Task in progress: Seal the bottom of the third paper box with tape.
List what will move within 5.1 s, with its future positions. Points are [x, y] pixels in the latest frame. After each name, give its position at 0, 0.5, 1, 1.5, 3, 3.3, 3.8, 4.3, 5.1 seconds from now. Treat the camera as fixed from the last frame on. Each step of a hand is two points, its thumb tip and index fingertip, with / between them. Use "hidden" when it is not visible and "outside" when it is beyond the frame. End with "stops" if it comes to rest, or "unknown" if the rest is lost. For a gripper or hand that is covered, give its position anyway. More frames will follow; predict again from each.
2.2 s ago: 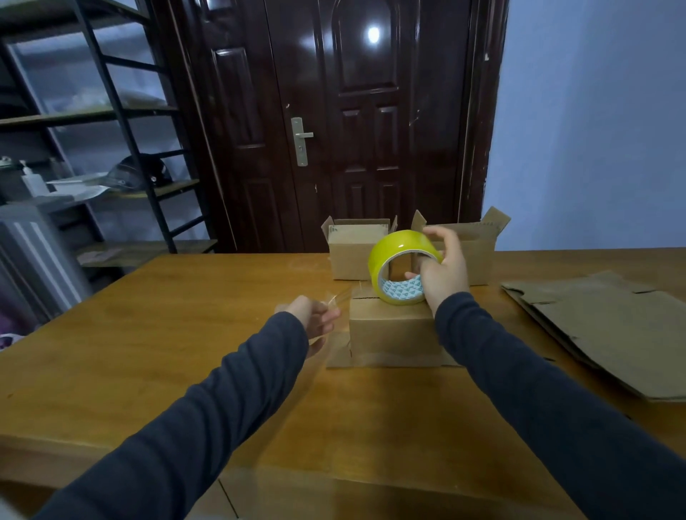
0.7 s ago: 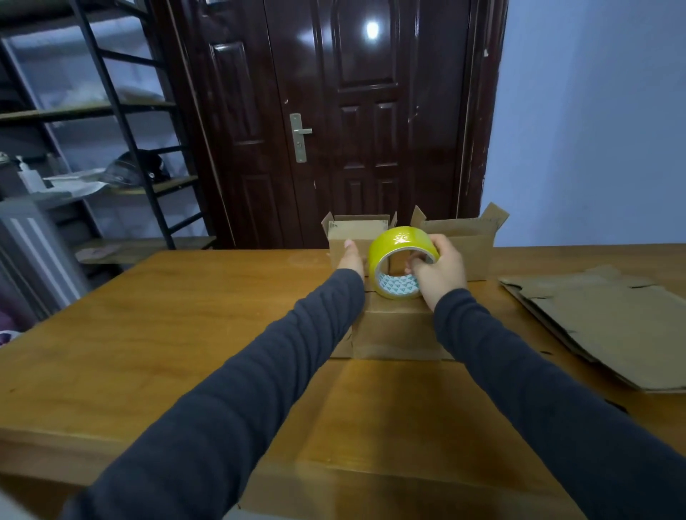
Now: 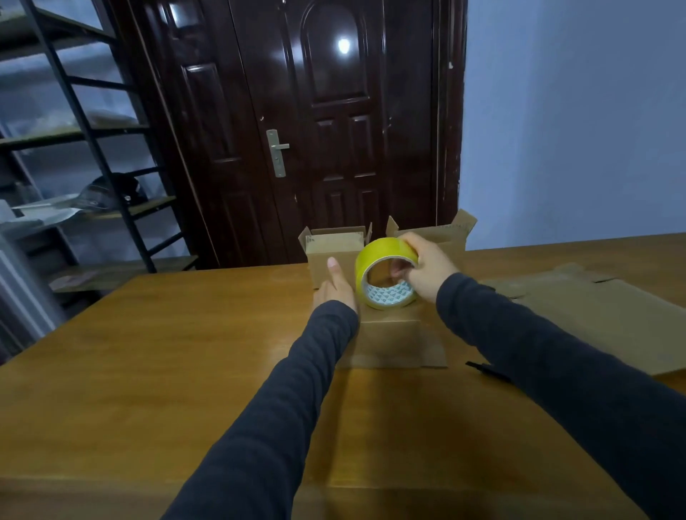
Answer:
yellow tape roll: [387, 272] [449, 291] [460, 315] [443, 325] [472, 314] stops
small cardboard box: [388, 330] [388, 330] [388, 330] [400, 328] [406, 335] [407, 336] [386, 326] stops
black utility knife: [488, 371] [488, 371] [488, 371] [488, 371] [488, 371] [528, 376] [482, 281] [476, 293] [439, 327]
left hand: [328, 261]/[348, 293] [336, 258]/[356, 293] [351, 273]/[350, 288] [392, 287]/[380, 298] [411, 280]/[383, 285] [410, 279]/[384, 287] [428, 300]/[396, 298] [426, 299]/[409, 298] [421, 298]/[419, 286]
right hand: [402, 269]/[389, 252] [458, 281]/[435, 262] [469, 300]/[444, 282] [449, 320]/[425, 286] [516, 381]/[529, 351] [530, 378]/[530, 374] [483, 291]/[483, 292] [478, 296]/[476, 285] [435, 323]/[432, 320]

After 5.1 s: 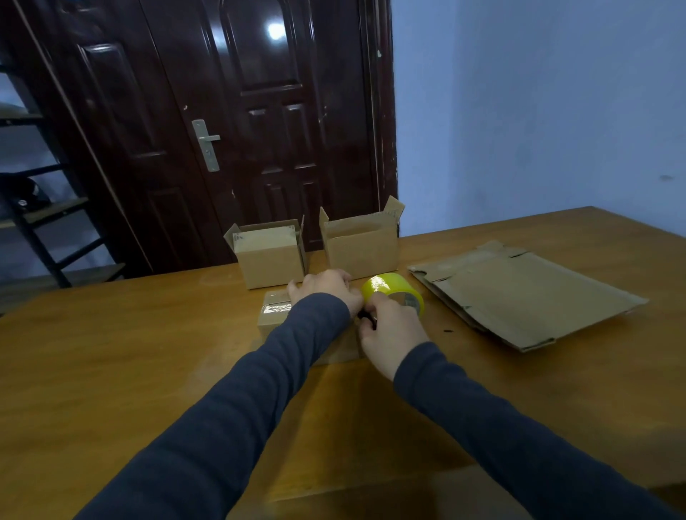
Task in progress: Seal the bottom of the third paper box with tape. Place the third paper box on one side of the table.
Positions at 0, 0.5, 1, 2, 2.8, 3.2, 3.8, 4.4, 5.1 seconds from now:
yellow tape roll: [393, 296] [393, 296] [393, 296] [393, 296] [409, 309] [540, 269] [563, 316] stops
small cardboard box: [309, 327] [310, 325] [309, 326] [311, 324] [309, 326] [309, 328] [316, 320] [313, 320] [305, 248]
black utility knife: [368, 317] [370, 327] [394, 343] [454, 386] stops
left hand: [352, 289]/[351, 277] [358, 303]/[354, 289] [356, 301]/[351, 291] [362, 298]/[345, 287] [358, 291]/[340, 282] [349, 288]/[335, 276] [278, 220]/[296, 239] [255, 329]/[262, 330] [208, 232]/[248, 245]
right hand: [363, 314]/[361, 311] [367, 323]/[365, 314] [392, 339]/[385, 327] [412, 299]/[422, 270] [408, 288]/[409, 277] [547, 255]/[565, 258] [520, 256]/[542, 238] [351, 359]/[350, 310] [380, 203]/[351, 221]

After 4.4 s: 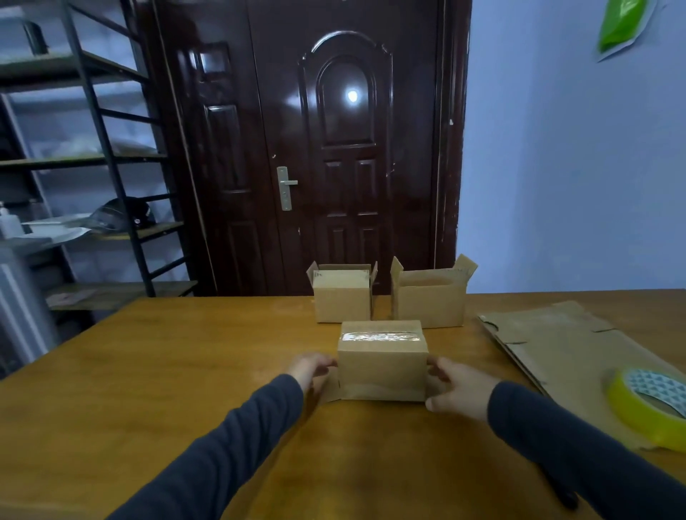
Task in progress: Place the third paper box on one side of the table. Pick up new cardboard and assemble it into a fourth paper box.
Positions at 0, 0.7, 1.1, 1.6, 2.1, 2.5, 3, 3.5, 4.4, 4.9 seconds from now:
yellow tape roll: [653, 407] [653, 407] [653, 407] [653, 407] [653, 407] [653, 407] [653, 407] [654, 408] [656, 408] outside
small cardboard box: [383, 361] [393, 293] [388, 364] [380, 364] [340, 331] [336, 329] [323, 328] [334, 327] stops
larger foldable cardboard box: [584, 359] [584, 359] [584, 359] [584, 359] [584, 359] [584, 359] [584, 359] [584, 359] [584, 359] outside
left hand: [331, 360]/[334, 362] [317, 269]/[344, 284] [339, 304]/[341, 322] [319, 328]/[340, 338] [289, 299]/[309, 311] [270, 359]/[288, 325] [270, 293]/[277, 314] [370, 241]/[352, 236] [572, 373]/[517, 344] [510, 327]/[507, 332]
right hand: [423, 406]/[422, 357] [474, 264]/[440, 275] [439, 312]/[435, 327] [407, 335]/[418, 338] [375, 304]/[382, 305] [372, 296]/[376, 300] [407, 285]/[420, 271] [442, 279]/[451, 242] [621, 387]/[636, 357] [637, 381]/[654, 348]

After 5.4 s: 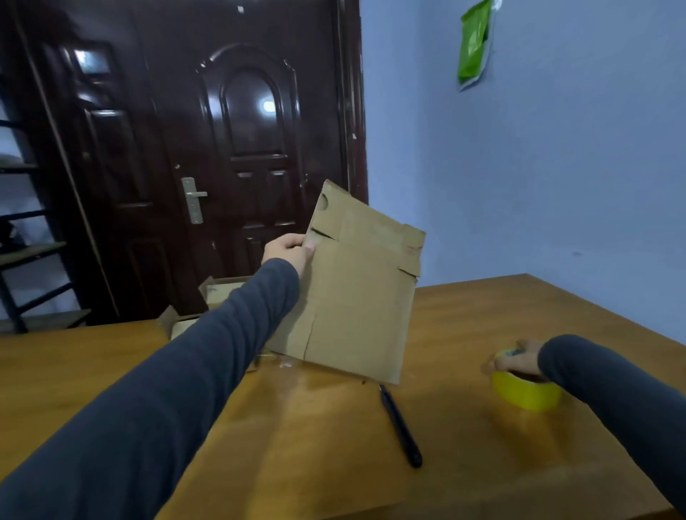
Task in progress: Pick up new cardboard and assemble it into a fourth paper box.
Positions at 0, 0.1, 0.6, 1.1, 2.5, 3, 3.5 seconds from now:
yellow tape roll: [526, 381] [509, 370] stops
larger foldable cardboard box: [348, 287] [332, 289] [248, 306] [248, 350] hidden hidden [273, 363]
left hand: [313, 243]/[315, 239] [285, 244]/[290, 239] [219, 255]/[225, 249] [209, 235]/[212, 260] unknown
right hand: [484, 365]/[520, 341] [468, 344]/[508, 329] [317, 223]/[330, 217] [330, 261]/[321, 266] unknown

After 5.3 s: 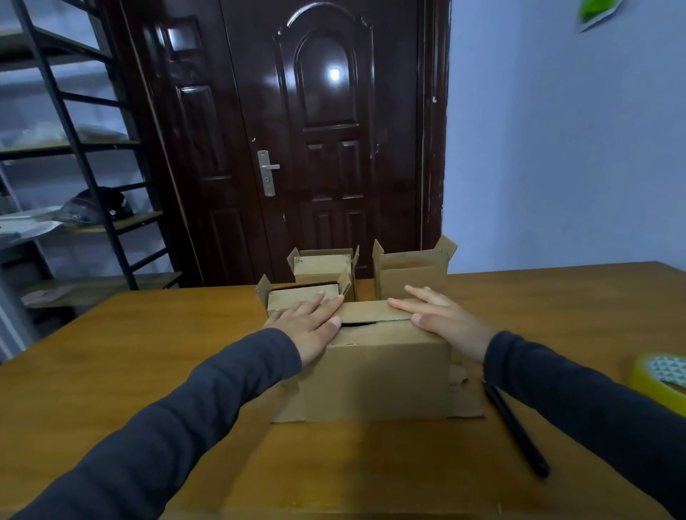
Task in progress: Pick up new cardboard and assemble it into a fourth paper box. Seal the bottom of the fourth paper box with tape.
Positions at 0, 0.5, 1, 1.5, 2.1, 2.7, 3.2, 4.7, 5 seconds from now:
yellow tape roll: [663, 383] [663, 383] outside [419, 279] [346, 275] [347, 290] [333, 282] [335, 211] [349, 220]
larger foldable cardboard box: [375, 365] [377, 365] [379, 366] [374, 369] [365, 370] [345, 364] stops
left hand: [336, 315]/[341, 295] [340, 315]/[346, 294] [339, 316]/[345, 294] [339, 315]/[344, 294] [331, 313]/[341, 295] [335, 259]/[343, 250] [363, 268]/[347, 270] [299, 229]/[303, 222] [268, 214]/[279, 209]
right hand: [413, 311]/[385, 300] [609, 329]/[637, 318] [679, 380]/[683, 374] [424, 251]/[420, 246] [367, 253]/[373, 220] [381, 287]/[369, 257] [372, 294]/[369, 258] [363, 212]/[364, 184] [392, 217]/[373, 186]

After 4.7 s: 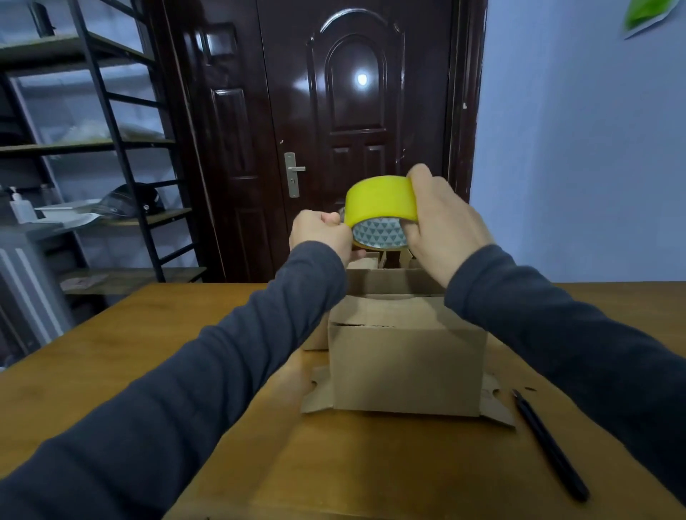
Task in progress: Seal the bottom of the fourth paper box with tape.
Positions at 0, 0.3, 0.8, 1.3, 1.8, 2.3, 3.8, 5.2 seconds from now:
yellow tape roll: [383, 212] [400, 221] [420, 254] [401, 277] [417, 272] [400, 284] [397, 296] [507, 321]
left hand: [335, 229]/[341, 223] [306, 213]/[316, 209] [327, 223]/[327, 223] [313, 288]/[310, 294] [330, 291]/[326, 307] [312, 318]/[307, 301] [344, 277]/[356, 306] [357, 301]/[363, 306]
right hand: [403, 215]/[406, 187] [430, 221]/[413, 190] [410, 233]/[426, 250] [398, 273]/[404, 266] [406, 257]/[401, 244] [404, 286]/[403, 274] [400, 311]/[403, 287] [511, 303]/[480, 279]

